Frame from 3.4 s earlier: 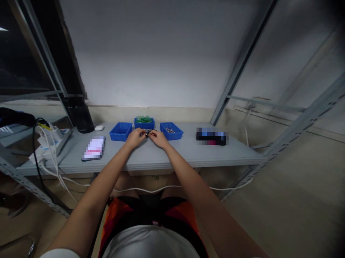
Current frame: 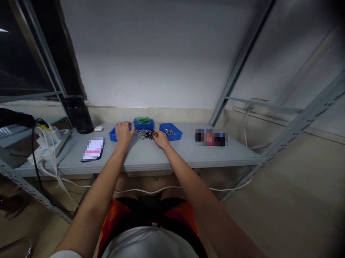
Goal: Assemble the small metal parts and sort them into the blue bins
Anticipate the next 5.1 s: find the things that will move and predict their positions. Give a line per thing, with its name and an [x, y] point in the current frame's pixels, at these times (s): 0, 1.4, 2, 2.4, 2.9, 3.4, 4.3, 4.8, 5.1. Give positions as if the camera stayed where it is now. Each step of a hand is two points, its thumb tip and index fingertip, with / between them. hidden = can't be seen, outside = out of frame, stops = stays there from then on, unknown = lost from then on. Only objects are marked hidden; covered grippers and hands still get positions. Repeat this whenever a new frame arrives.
left hand: [132, 126]/[131, 126] [146, 138]/[146, 139] [146, 136]/[147, 137] [146, 136]/[147, 136] [147, 136]/[148, 135] [145, 136]/[146, 135] [147, 136]/[148, 135] [146, 139]/[147, 138] [145, 136]/[146, 136]
right hand: [153, 136]/[151, 135] [149, 136]/[146, 136] [148, 135]/[147, 135] [148, 135]/[147, 137] [147, 137]/[144, 138] [148, 135]/[146, 135] [147, 137]/[145, 137] [148, 135]/[147, 136] [149, 134]/[147, 135]

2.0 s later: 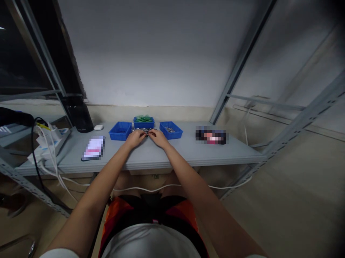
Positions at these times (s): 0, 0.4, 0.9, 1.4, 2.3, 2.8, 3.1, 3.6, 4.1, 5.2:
left hand: [146, 135]/[148, 136] [146, 135]/[147, 135] [147, 135]/[148, 134] [145, 134]/[146, 134] [147, 134]/[148, 134] [146, 137]/[147, 137] [145, 135]/[146, 134] [148, 137]/[150, 135] [147, 134]/[148, 133] [129, 126]/[128, 122]
right hand: [149, 134]/[147, 134] [149, 134]/[147, 136] [147, 136]/[145, 137] [148, 134]/[146, 134] [147, 136]/[145, 136] [148, 134]/[147, 135] [149, 133]/[148, 134] [148, 137]/[146, 136] [148, 135]/[146, 135] [154, 137]/[153, 138]

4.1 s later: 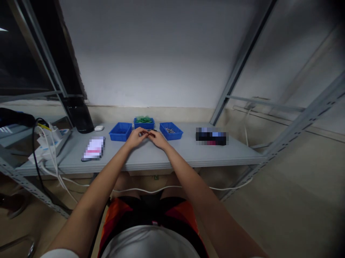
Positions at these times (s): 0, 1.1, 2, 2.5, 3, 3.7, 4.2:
left hand: [147, 135]/[148, 133] [129, 127]/[128, 123] [148, 135]/[149, 135] [146, 133]/[148, 132] stops
right hand: [147, 136]/[145, 135] [154, 137]/[153, 138] [149, 133]/[147, 134] [148, 133]/[148, 134] [148, 134]/[147, 135] [149, 132]/[148, 132] [149, 133]/[147, 135]

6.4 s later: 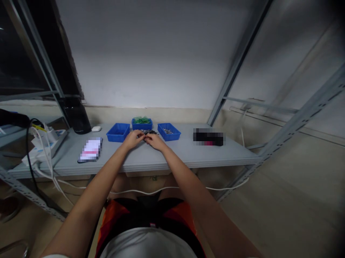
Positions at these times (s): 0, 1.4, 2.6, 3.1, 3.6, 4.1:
left hand: [145, 136]/[145, 137] [144, 138]/[146, 138] [145, 136]/[146, 135] [141, 134]/[142, 134] [128, 127]/[126, 122] [144, 137]/[144, 136]
right hand: [145, 139]/[144, 141] [146, 135]/[144, 136] [146, 137]/[144, 138] [147, 134]/[145, 134] [146, 139]/[145, 140] [145, 135]/[145, 136]

